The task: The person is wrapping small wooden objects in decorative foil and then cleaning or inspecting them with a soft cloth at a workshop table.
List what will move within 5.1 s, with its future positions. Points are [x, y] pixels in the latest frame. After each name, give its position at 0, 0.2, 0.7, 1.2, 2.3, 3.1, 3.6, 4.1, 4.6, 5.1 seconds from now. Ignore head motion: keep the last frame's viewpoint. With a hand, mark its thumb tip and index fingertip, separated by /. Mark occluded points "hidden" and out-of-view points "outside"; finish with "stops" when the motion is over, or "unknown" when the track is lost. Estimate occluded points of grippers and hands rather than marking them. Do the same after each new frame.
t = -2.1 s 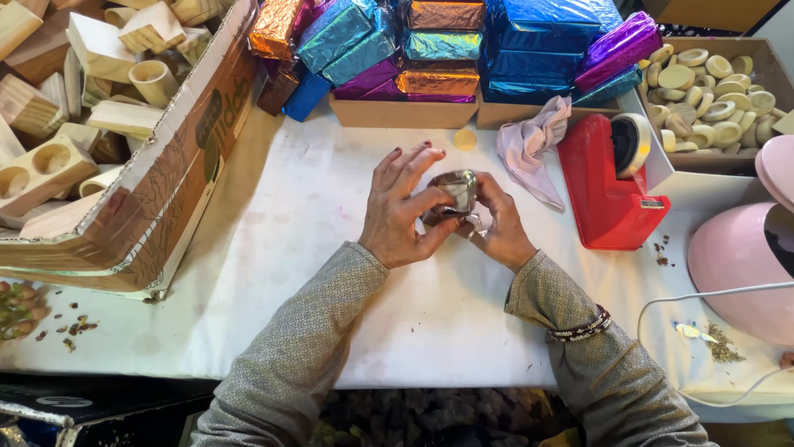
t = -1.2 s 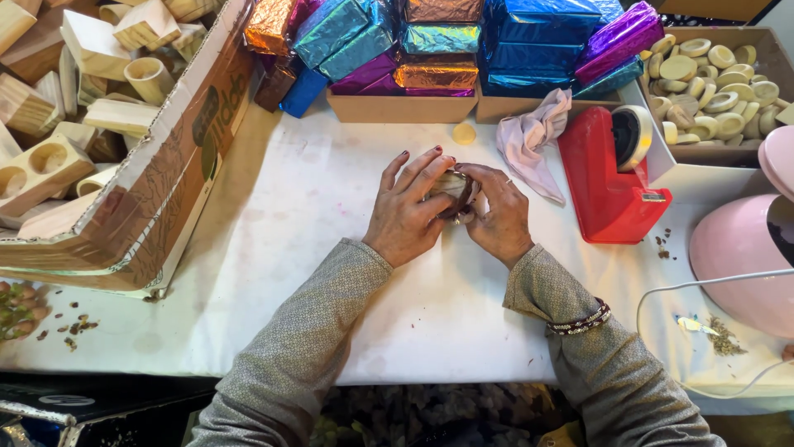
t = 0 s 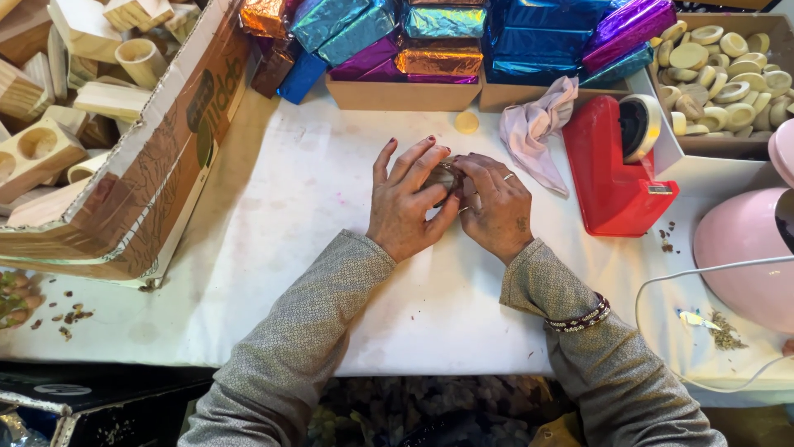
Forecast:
left hand: [452, 199]/[444, 196] [442, 195]/[434, 198] [450, 216]/[440, 182] [457, 205]/[437, 202] [435, 201]/[422, 158] [449, 188]/[435, 173] [449, 193]/[440, 177] [446, 193]/[439, 174] [449, 193]/[441, 181] [451, 193]/[451, 159]
right hand: [468, 190]/[460, 161] [468, 195]/[459, 161] [463, 197]/[463, 160] [466, 203]/[460, 162] [454, 197]/[463, 161] [486, 174]/[493, 173] [485, 172]/[500, 172] [485, 178]/[473, 177] [465, 192]/[470, 187] [463, 191]/[472, 148]

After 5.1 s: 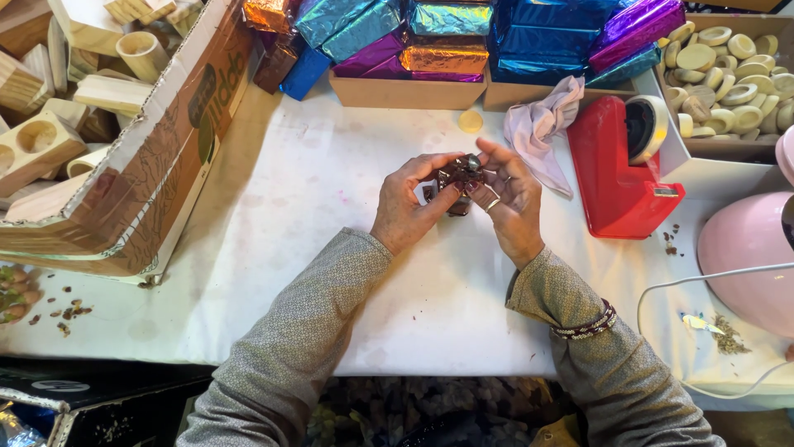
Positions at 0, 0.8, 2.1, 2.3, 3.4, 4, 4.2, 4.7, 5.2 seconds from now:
left hand: [457, 190]/[458, 156] [447, 188]/[446, 177] [452, 190]/[458, 182] [451, 189]/[456, 181] [453, 180]/[437, 138] [459, 184]/[443, 136] [461, 186]/[448, 149] [461, 191]/[451, 155] [456, 191]/[448, 155]
right hand: [469, 188]/[479, 145] [460, 193]/[473, 172] [478, 191]/[477, 178] [492, 178]/[481, 174] [468, 179]/[476, 144] [469, 180]/[478, 144] [471, 181]/[480, 144] [505, 166]/[499, 161] [611, 173]/[610, 171]

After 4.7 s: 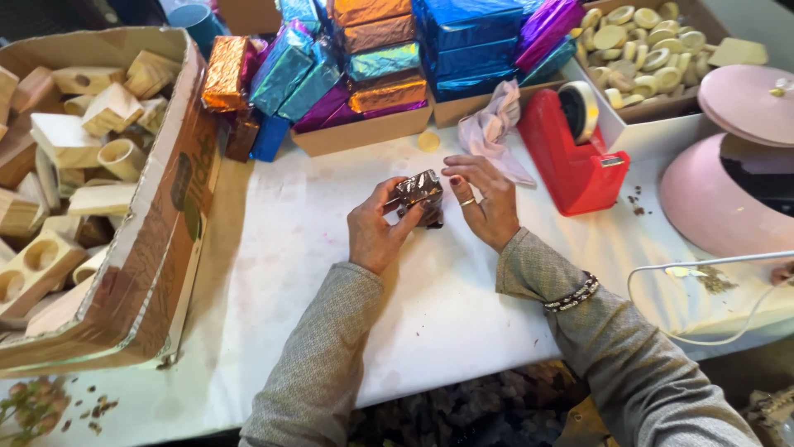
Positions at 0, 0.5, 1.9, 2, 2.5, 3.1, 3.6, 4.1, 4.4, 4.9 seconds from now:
strip of clear tape: hidden hidden [599, 148] [599, 148] [608, 172] [612, 170] [609, 173] [609, 171] [611, 183] [460, 221]
right hand: [453, 177]/[447, 174] [545, 159]/[543, 158] [610, 151]/[619, 139] [613, 156]/[622, 148] [614, 171]/[620, 171] [619, 166]/[610, 177] [611, 172]/[606, 183] [611, 173]/[611, 180] [614, 182]/[611, 190] [465, 222]/[469, 210]

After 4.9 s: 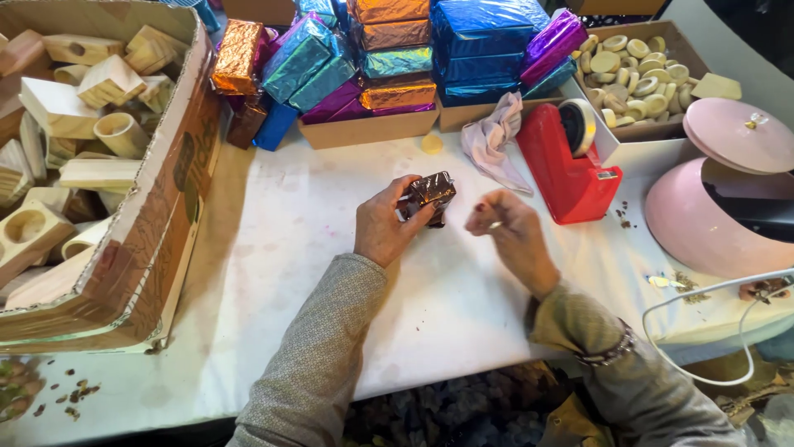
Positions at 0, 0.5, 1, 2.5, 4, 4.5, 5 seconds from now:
strip of clear tape: [473, 221] [445, 202] [438, 196] hidden hidden hidden hidden
left hand: [432, 208]/[418, 177] [431, 206]/[418, 177] [429, 201]/[412, 174] [426, 192]/[410, 169] [428, 191]/[414, 177] [431, 200]/[420, 183] [409, 184]/[404, 175]
right hand: [479, 221]/[482, 211] [448, 198]/[450, 207] [441, 194]/[455, 201] [439, 191]/[444, 169] [448, 186]/[451, 168] [449, 184]/[449, 169] [459, 177]/[453, 169]

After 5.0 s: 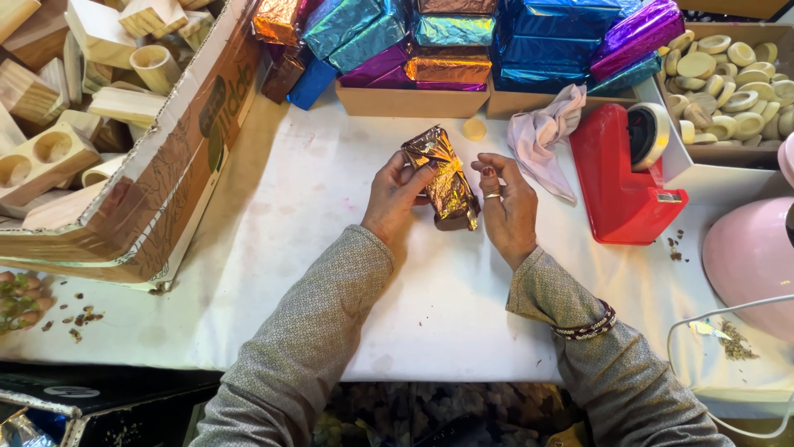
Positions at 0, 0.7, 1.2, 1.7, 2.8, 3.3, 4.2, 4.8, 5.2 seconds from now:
brown foil-wrapped wooden block: [443, 178] [449, 176] [453, 186] [466, 179] [459, 181] [456, 175] [449, 180] stops
left hand: [431, 168]/[430, 157] [424, 164]/[414, 131] [438, 206]/[440, 170] [452, 205]/[442, 156] [434, 183]/[438, 170] [459, 200]/[440, 177] [432, 173]/[427, 186] [415, 199]/[433, 171] [415, 193]/[424, 189]
right hand: [486, 169]/[483, 159] [451, 199]/[470, 157] [450, 203]/[474, 160] [458, 200]/[479, 163] [479, 199]/[474, 163] [478, 194]/[479, 158] [468, 195]/[467, 162] [452, 204]/[463, 166] [460, 204]/[466, 166]

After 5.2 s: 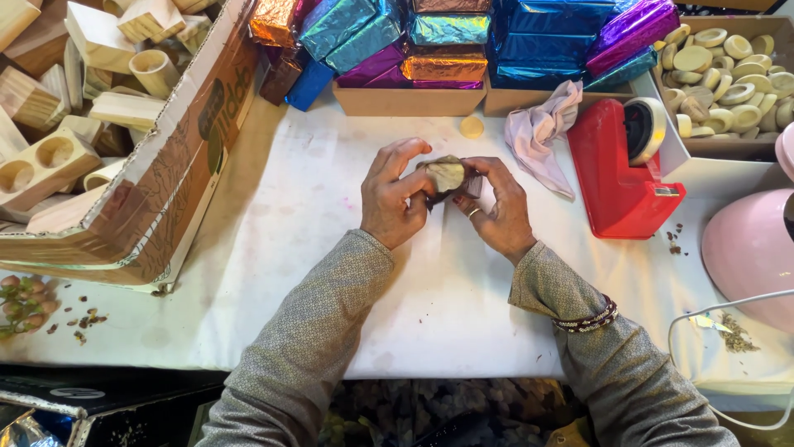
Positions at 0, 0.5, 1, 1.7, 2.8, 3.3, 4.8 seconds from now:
brown foil-wrapped wooden block: [448, 181] [463, 168] [452, 179] [443, 181] [452, 181] [452, 185] [451, 201]
left hand: [414, 191]/[422, 187] [446, 197]/[437, 142] [427, 204]/[432, 145] [435, 185]/[417, 163] [434, 178]/[422, 163] [437, 184]/[442, 171] [443, 189]/[445, 184]
right hand: [459, 202]/[465, 164] [460, 193]/[465, 161] [454, 201]/[457, 169] [449, 204]/[456, 168] [459, 194]/[480, 164] [467, 187]/[472, 172] [465, 187]/[460, 179]

